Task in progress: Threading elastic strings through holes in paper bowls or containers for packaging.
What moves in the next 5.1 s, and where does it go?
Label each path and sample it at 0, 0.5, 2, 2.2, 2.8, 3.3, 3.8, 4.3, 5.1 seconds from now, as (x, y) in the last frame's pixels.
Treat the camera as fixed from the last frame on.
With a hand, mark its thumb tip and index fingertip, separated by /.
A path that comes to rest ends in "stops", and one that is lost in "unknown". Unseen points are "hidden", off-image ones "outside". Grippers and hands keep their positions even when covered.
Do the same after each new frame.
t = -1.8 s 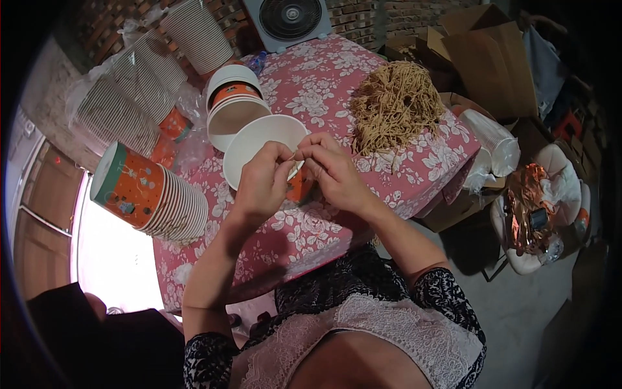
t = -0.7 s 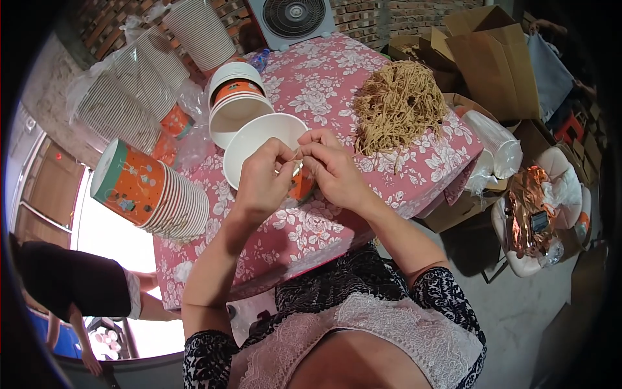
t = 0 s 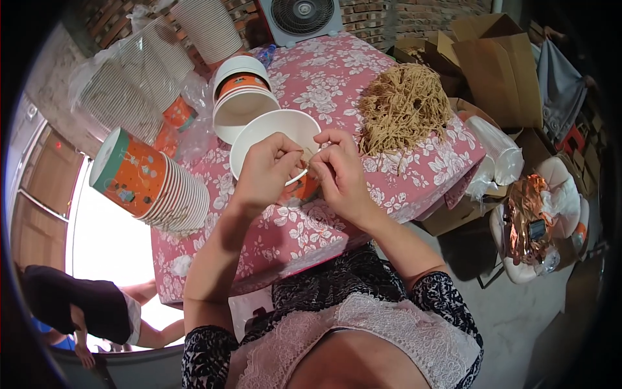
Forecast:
orange paper bucket with white interior: (277, 152) (278, 153) (276, 156) (276, 156) (277, 157) (275, 159) (276, 159) (276, 160) (269, 161)
tan elastic string: (307, 159) (309, 166) (313, 168) (313, 170) (310, 172) (311, 173) (311, 174) (310, 174) (307, 188)
left hand: (296, 153)/(297, 157) (289, 144)/(290, 151) (303, 172)/(305, 168) (303, 174)/(303, 172) (303, 174)/(302, 173) (304, 172)/(305, 171) (303, 177)/(304, 166) (307, 176)/(309, 170) (282, 172)/(282, 176)
right hand: (316, 164)/(319, 162) (316, 177)/(320, 173) (322, 166)/(321, 164) (319, 163)/(320, 162) (315, 174)/(314, 167) (316, 174)/(314, 167) (319, 172)/(313, 174) (316, 171)/(311, 175) (333, 205)/(333, 201)

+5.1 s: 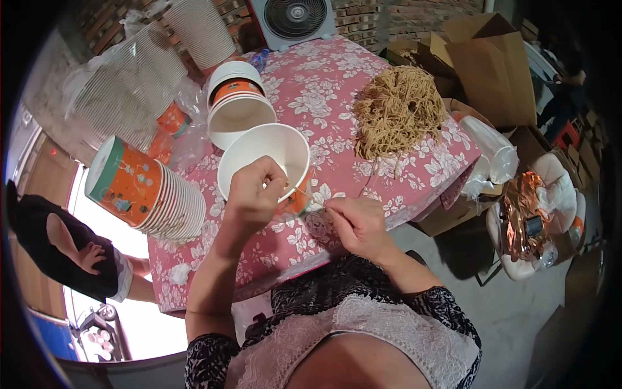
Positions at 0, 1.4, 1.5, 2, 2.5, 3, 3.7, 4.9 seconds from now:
orange paper bucket with white interior: (264, 167) (266, 169) (266, 169) (266, 169) (266, 169) (266, 169) (266, 169) (248, 201)
tan elastic string: (303, 194) (303, 192) (303, 192) (303, 192) (303, 192) (303, 192) (303, 192) (288, 185)
left hand: (279, 178)/(279, 183) (193, 225)/(192, 214) (188, 230)/(189, 220) (207, 227)/(210, 216) (219, 221)/(221, 217) (223, 222)/(224, 216) (226, 222)/(226, 213) (205, 238)/(211, 209)
right hand: (331, 210)/(330, 206) (502, 309)/(501, 315) (496, 323)/(493, 331) (463, 272)/(462, 274) (465, 268)/(465, 270) (556, 204)/(568, 210) (509, 113)/(505, 101) (356, 185)/(339, 190)

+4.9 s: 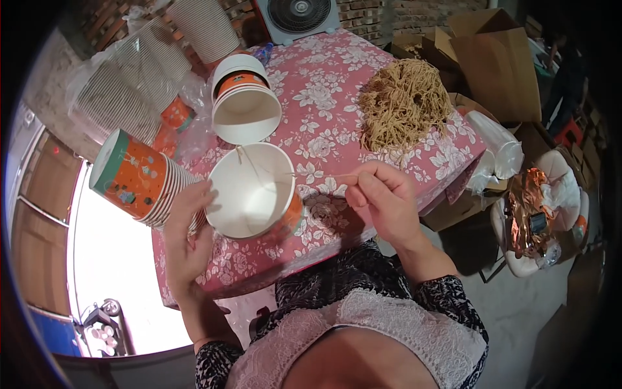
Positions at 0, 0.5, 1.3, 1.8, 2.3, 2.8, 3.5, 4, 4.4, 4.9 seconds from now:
orange paper bucket with white interior: (254, 192) (274, 166) stops
tan elastic string: (294, 175) (294, 153) (287, 173) (282, 173) (280, 175) (282, 177) (281, 164) (306, 162) (305, 162) (314, 161)
left hand: (210, 229)/(216, 200) (277, 210)/(275, 202) (318, 223)/(315, 223) (302, 213)/(310, 227) (302, 221)/(304, 228) (260, 222)/(258, 217) (275, 188)/(279, 186) (285, 175)/(287, 173) (291, 173)/(292, 172) (299, 180)/(304, 178)
right hand: (363, 176)/(346, 180) (374, 146)/(365, 147) (336, 209)/(327, 186) (326, 211)/(325, 209) (316, 219)/(316, 216) (333, 187)/(332, 186) (330, 184)/(333, 183) (326, 187)/(329, 185) stops

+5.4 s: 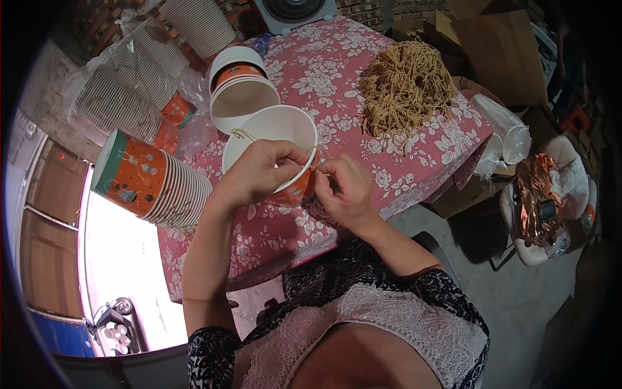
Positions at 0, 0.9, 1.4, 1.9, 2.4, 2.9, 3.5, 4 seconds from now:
tan elastic string: (313, 150) (311, 163) (296, 156) (307, 153) (315, 144) (303, 131) (290, 144) (297, 146)
left hand: (299, 167)/(305, 165) (298, 163)/(298, 166) (289, 157)/(291, 157) (299, 157)/(308, 154) (306, 155)/(307, 162) (310, 162)/(306, 170) (315, 158)/(315, 167) (313, 157)/(313, 166)
right hand: (323, 173)/(326, 171) (322, 175)/(323, 162) (307, 163)/(303, 153) (314, 155)/(311, 151) (335, 140)/(327, 121) (331, 124)/(315, 112) (324, 118)/(311, 107) (325, 155)/(325, 149)

